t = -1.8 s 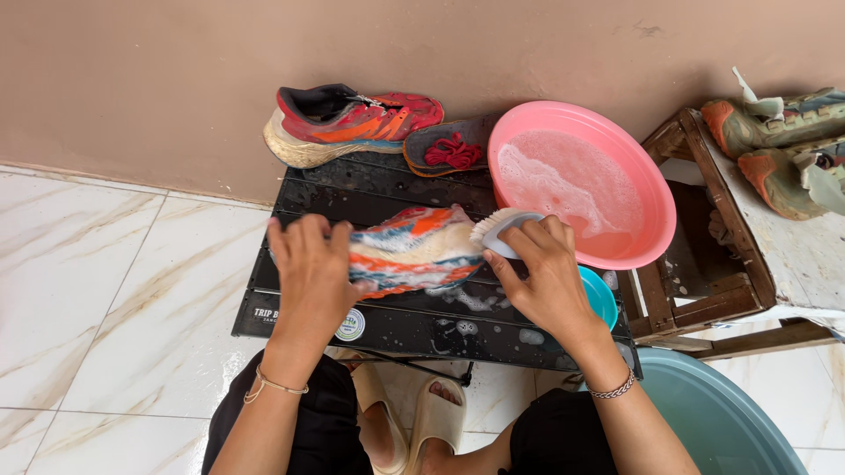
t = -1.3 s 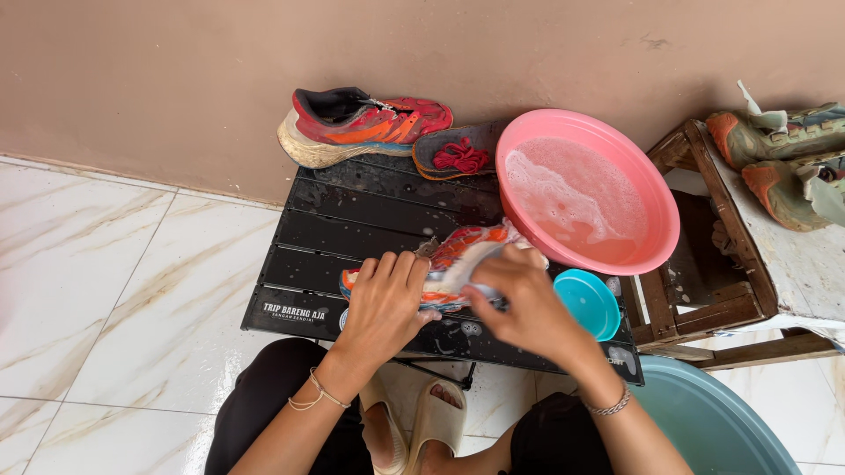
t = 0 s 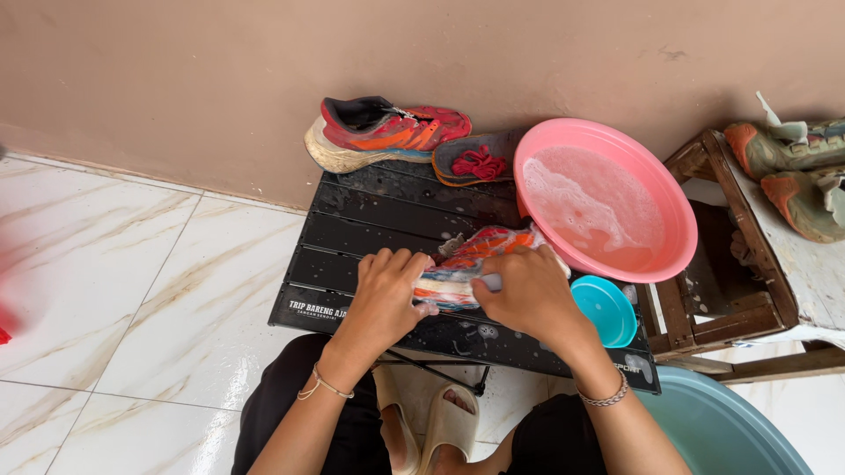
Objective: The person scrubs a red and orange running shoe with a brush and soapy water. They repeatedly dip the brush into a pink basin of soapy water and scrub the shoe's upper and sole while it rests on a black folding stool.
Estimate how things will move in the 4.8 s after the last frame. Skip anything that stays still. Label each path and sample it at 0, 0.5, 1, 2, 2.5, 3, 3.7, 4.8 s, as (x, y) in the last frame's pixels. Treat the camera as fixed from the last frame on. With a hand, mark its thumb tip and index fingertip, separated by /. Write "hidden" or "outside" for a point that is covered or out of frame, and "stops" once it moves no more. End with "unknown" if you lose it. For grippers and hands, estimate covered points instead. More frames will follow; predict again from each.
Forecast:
red and orange running shoe: (462, 270) (465, 261) (474, 261) (443, 273) (427, 255) (411, 265) (407, 260) (399, 246)
pale scrub brush with white bristles: (486, 281) (449, 281) (438, 283) (513, 264) (554, 238) (509, 270) (522, 278) (543, 264)
left hand: (426, 316)/(430, 267) (428, 311)/(428, 272) (424, 309)/(428, 275) (405, 303)/(406, 265) (409, 292)/(398, 228) (465, 290)/(454, 235) (456, 286)/(443, 243) (445, 264)/(439, 237)
right hand: (479, 283)/(487, 289) (439, 284)/(448, 286) (425, 288)/(439, 293) (500, 273)/(506, 270) (546, 231)/(551, 236) (496, 269)/(504, 272) (496, 280)/(515, 289) (524, 268)/(536, 274)

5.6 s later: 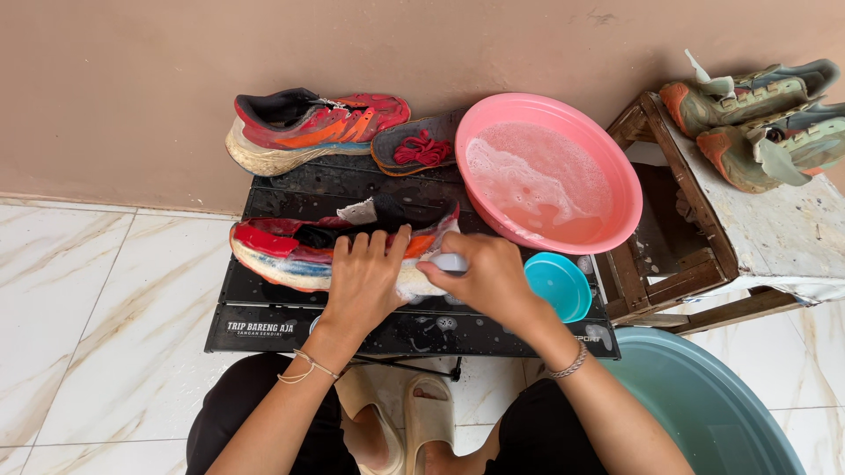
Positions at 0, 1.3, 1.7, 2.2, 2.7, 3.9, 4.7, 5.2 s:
red and orange running shoe: (346, 253) (340, 258) (331, 256) (332, 256) (335, 262) (333, 275) (330, 257) (335, 270)
pale scrub brush with white bristles: (446, 259) (459, 250) (451, 276) (473, 267) (434, 276) (434, 255) (437, 247) (464, 231)
left hand: (401, 288)/(406, 228) (393, 291)/(407, 243) (391, 287)/(400, 242) (381, 292)/(384, 244) (398, 292)/(404, 243) (401, 277)/(380, 235) (388, 254)/(369, 194) (399, 304)/(407, 213)
right hand: (426, 265)/(449, 262) (439, 255)/(455, 259) (430, 286)/(448, 289) (451, 278)/(476, 288) (417, 282)/(440, 282) (424, 263)/(438, 255) (426, 252)/(440, 247) (453, 230)/(468, 231)

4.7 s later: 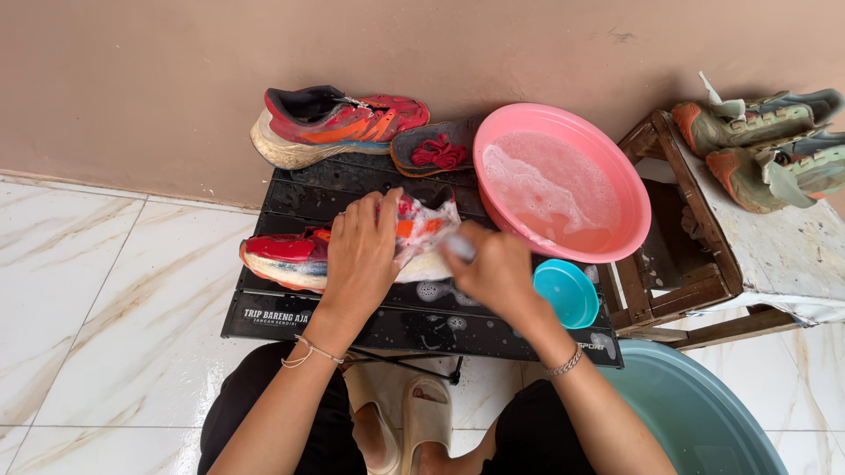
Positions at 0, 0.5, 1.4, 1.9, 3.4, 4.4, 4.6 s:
red and orange running shoe: (351, 251) (355, 264) (347, 257) (390, 216) (418, 283) (422, 285) (417, 261)
pale scrub brush with white bristles: (456, 247) (480, 233) (489, 239) (534, 216) (441, 278) (508, 226) (553, 199)
left hand: (406, 251)/(394, 192) (413, 301)/(429, 212) (394, 292)/(413, 245) (424, 251)/(377, 200) (426, 225)/(401, 226) (418, 337)/(408, 265) (402, 281)/(380, 249)
right hand: (444, 251)/(458, 247) (470, 232)/(484, 234) (476, 237)/(497, 249) (521, 210)/(530, 220) (425, 286)/(442, 290) (499, 228)/(506, 216) (542, 203)/(554, 195)

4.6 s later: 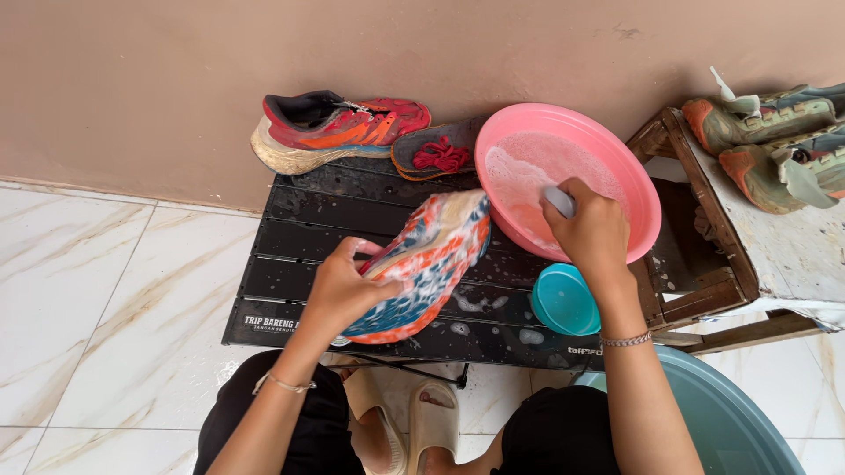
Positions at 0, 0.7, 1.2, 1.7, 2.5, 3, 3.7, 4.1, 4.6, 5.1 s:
red and orange running shoe: (417, 268) (433, 246) (434, 247) (431, 248) (423, 258) (369, 251) (346, 244) (344, 242) (337, 243) (336, 248)
pale scrub brush with white bristles: (557, 202) (420, 309) (434, 306) (406, 339) (489, 271) (511, 281) (462, 282) (461, 277) (458, 281) (481, 272)
left hand: (401, 289)/(380, 255) (396, 303)/(396, 291) (398, 297)/(397, 290) (403, 289)/(398, 297) (432, 307)/(416, 266) (450, 306)/(447, 273) (435, 285)/(438, 249) (435, 286)/(435, 249) (425, 290)/(428, 252) (429, 287)/(431, 258)
right hand: (545, 206)/(558, 198) (407, 323)/(407, 317) (418, 318)/(426, 317) (389, 368)/(396, 366) (478, 258)/(483, 264) (498, 277)/(509, 286) (453, 287)/(465, 295) (457, 278)/(467, 291) (449, 280)/(463, 296) (471, 269)/(480, 278)

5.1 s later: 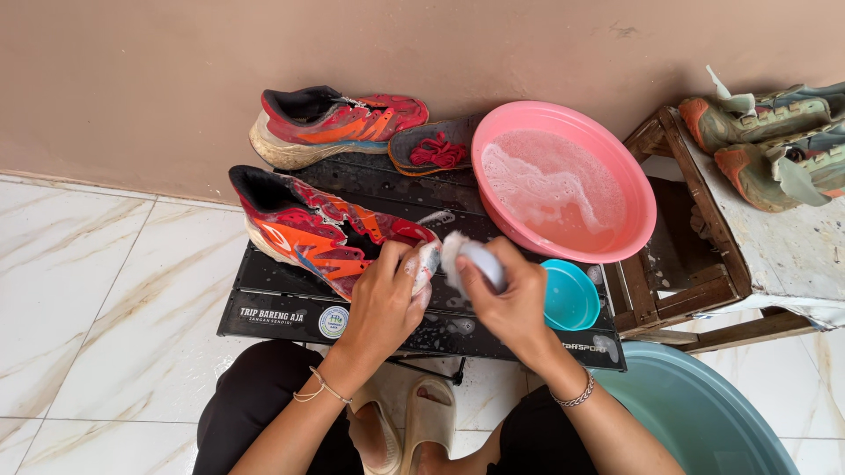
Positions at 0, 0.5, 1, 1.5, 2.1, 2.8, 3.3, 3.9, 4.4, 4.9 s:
pale scrub brush with white bristles: (473, 263) (472, 257) (460, 272) (467, 276) (460, 272) (469, 261) (457, 285) (467, 263) (453, 287) (464, 270)
left hand: (422, 278)/(424, 249) (428, 287)/(435, 259) (424, 283)/(427, 259) (420, 276)/(422, 256) (428, 289)/(428, 272) (429, 293)/(432, 272) (424, 291)/(425, 270) (424, 281)/(424, 264) (419, 281)/(416, 255) (423, 279)/(424, 261)
right hand: (463, 259)/(472, 268) (463, 248)/(473, 263) (454, 268)/(469, 280) (457, 277)/(472, 286) (451, 269)/(470, 285) (462, 260)/(473, 269) (453, 284)/(470, 295) (455, 268)/(471, 276) (440, 290)/(456, 300) (449, 272)/(471, 287)

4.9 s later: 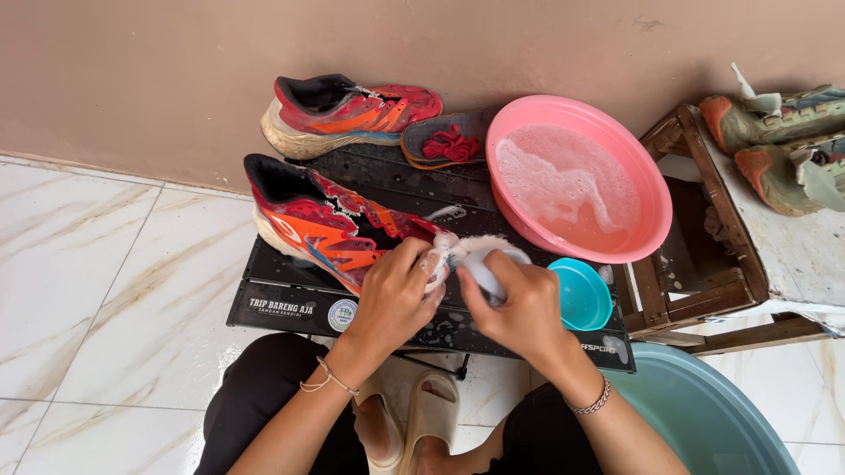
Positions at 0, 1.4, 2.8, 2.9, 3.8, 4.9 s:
red and orange running shoe: (346, 228) (403, 235) (442, 235) (440, 244) (443, 234) (446, 246)
pale scrub brush with white bristles: (481, 268) (489, 247) (440, 293) (471, 266) (448, 275) (476, 250)
left hand: (437, 275)/(439, 257) (387, 239)/(369, 208) (389, 278)/(380, 264) (387, 276)/(379, 256) (392, 281)/(402, 268) (394, 279)/(405, 293)
right hand: (465, 270)/(487, 285) (479, 247)/(497, 258) (421, 340)/(436, 349) (446, 307)/(459, 314) (423, 320)/(433, 329) (457, 274)/(478, 288)

